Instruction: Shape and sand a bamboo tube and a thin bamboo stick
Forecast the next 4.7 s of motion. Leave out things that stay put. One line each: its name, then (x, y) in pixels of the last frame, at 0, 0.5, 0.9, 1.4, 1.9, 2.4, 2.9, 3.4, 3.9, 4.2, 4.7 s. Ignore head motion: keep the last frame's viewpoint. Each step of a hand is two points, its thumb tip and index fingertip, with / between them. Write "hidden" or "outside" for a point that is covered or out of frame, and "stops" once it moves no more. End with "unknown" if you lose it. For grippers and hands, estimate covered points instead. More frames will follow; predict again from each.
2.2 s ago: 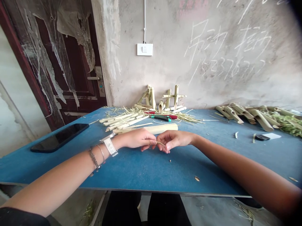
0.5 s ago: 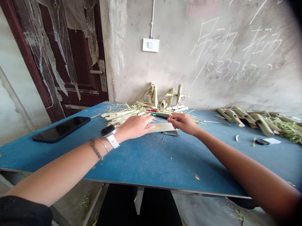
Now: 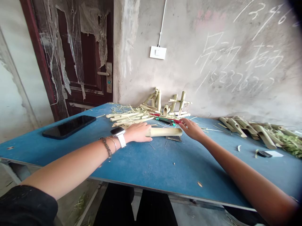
thin bamboo stick: hidden hidden hidden hidden hidden hidden hidden (165, 124) (170, 152) (166, 155) (165, 160)
dark sandpaper piece: (174, 139) (174, 139) (171, 137) (174, 134) (209, 119) (199, 133) (204, 126) (189, 133) (188, 130) (185, 142) (176, 154)
left hand: (153, 139)/(151, 130) (153, 139)/(148, 132) (153, 138)/(146, 133) (152, 137)/(148, 132) (159, 134)/(156, 130) (157, 138)/(159, 133) (154, 137)/(157, 132) (165, 129)/(161, 133) (165, 153)/(158, 160) (172, 159)/(169, 151) (154, 185)/(161, 168)
right hand: (180, 123)/(179, 122) (167, 137)/(168, 135) (172, 138)/(172, 137) (175, 133)/(171, 134) (212, 113)/(210, 119) (197, 129)/(198, 131) (200, 119)/(200, 122) (178, 124)/(178, 127) (183, 130)/(181, 129) (186, 146)/(181, 145) (181, 157)/(171, 154)

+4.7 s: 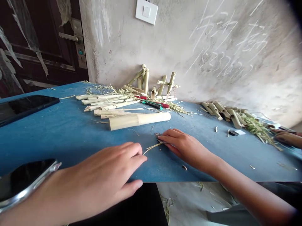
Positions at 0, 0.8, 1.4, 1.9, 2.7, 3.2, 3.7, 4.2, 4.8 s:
thin bamboo stick: (150, 148) (160, 150) (157, 147) (157, 146) (155, 146) (157, 146) (158, 146) (156, 143) (159, 147)
dark sandpaper piece: (161, 139) (171, 125) (159, 148) (160, 153) (162, 138) (157, 155) (157, 153) (163, 133) (158, 157)
left hand: (135, 179)/(145, 158) (155, 187)/(153, 168) (156, 178)/(153, 161) (156, 177)/(152, 165) (148, 178)/(153, 161) (148, 179)/(154, 161) (148, 176)/(155, 159) (146, 176)/(155, 161) (143, 173)/(154, 159)
right hand: (167, 143)/(157, 141) (177, 132)/(163, 126) (172, 152)/(157, 145) (171, 151)/(157, 148) (166, 151)/(153, 147) (166, 149)/(154, 147) (166, 149)/(155, 147) (166, 144)/(156, 145) (169, 146)/(158, 148)

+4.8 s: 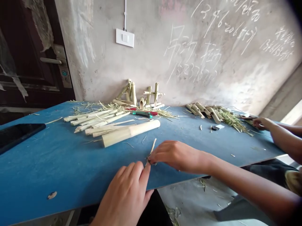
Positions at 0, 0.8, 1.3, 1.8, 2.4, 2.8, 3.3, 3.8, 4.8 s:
dark sandpaper piece: (152, 161) (170, 134) (162, 150) (156, 145) (158, 154) (157, 140) (159, 146) (155, 159) (173, 136)
right hand: (159, 149)/(150, 153) (170, 127)/(165, 130) (168, 153)/(155, 150) (164, 153)/(145, 151) (165, 152)/(148, 151) (163, 150)/(147, 151) (165, 149)/(150, 150) (165, 151)/(150, 151) (181, 137)/(168, 136)

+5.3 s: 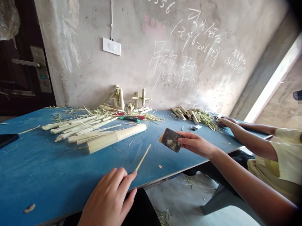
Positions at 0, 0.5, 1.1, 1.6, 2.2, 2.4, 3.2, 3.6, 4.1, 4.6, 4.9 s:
dark sandpaper piece: (171, 140) (147, 157) (155, 144) (161, 149) (162, 139) (162, 140) (161, 135) (166, 136) (161, 139) (174, 135) (172, 133)
right hand: (177, 140)/(167, 135) (157, 166)/(139, 162) (161, 149)/(149, 145) (163, 158)/(158, 151) (165, 145)/(162, 146) (167, 142)/(164, 143) (166, 136)/(161, 135) (168, 136)/(164, 137) (162, 138)/(165, 141) (171, 135)/(177, 139) (174, 129)/(175, 136)

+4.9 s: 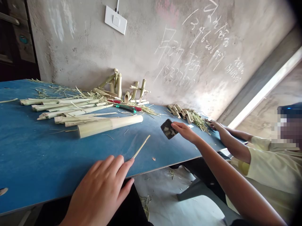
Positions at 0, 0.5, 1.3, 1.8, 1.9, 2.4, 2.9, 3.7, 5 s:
dark sandpaper piece: (169, 129) (154, 134) (154, 135) (154, 133) (154, 133) (170, 157) (168, 133) (182, 140) (176, 138)
left hand: (126, 174)/(133, 162) (126, 175)/(132, 162) (127, 175)/(133, 162) (126, 175)/(133, 163) (126, 175)/(133, 163) (127, 176)/(133, 163) (127, 175)/(133, 162) (126, 176)/(132, 162) (119, 176)/(127, 168)
right hand: (171, 124)/(171, 132) (160, 137)/(155, 134) (159, 141)/(151, 133) (156, 136)/(150, 131) (156, 136)/(149, 132) (180, 160)/(169, 157) (169, 138)/(162, 136) (183, 145)/(172, 140) (187, 136)/(175, 131)

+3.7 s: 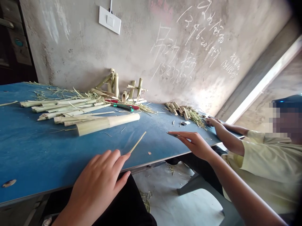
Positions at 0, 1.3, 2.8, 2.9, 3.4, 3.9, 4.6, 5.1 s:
thin bamboo stick: (137, 143) (132, 147) hidden hidden hidden (81, 74) (78, 89) (108, 112)
dark sandpaper piece: (176, 135) (169, 133) (137, 115) (139, 114) (139, 115) (139, 115) (138, 115) (136, 115)
left hand: (123, 169)/(129, 157) (116, 169)/(124, 162) (71, 108)/(70, 110) (70, 108)/(69, 109) (68, 106)/(67, 108) (71, 74)/(69, 73) (68, 84)/(68, 83) (105, 116)/(100, 118)
right hand: (176, 139)/(166, 135) (178, 130)/(169, 126) (138, 114)/(133, 115) (138, 114)/(134, 115) (139, 115)/(134, 115) (139, 116)/(134, 115) (138, 116)/(134, 116) (135, 119)/(132, 113)

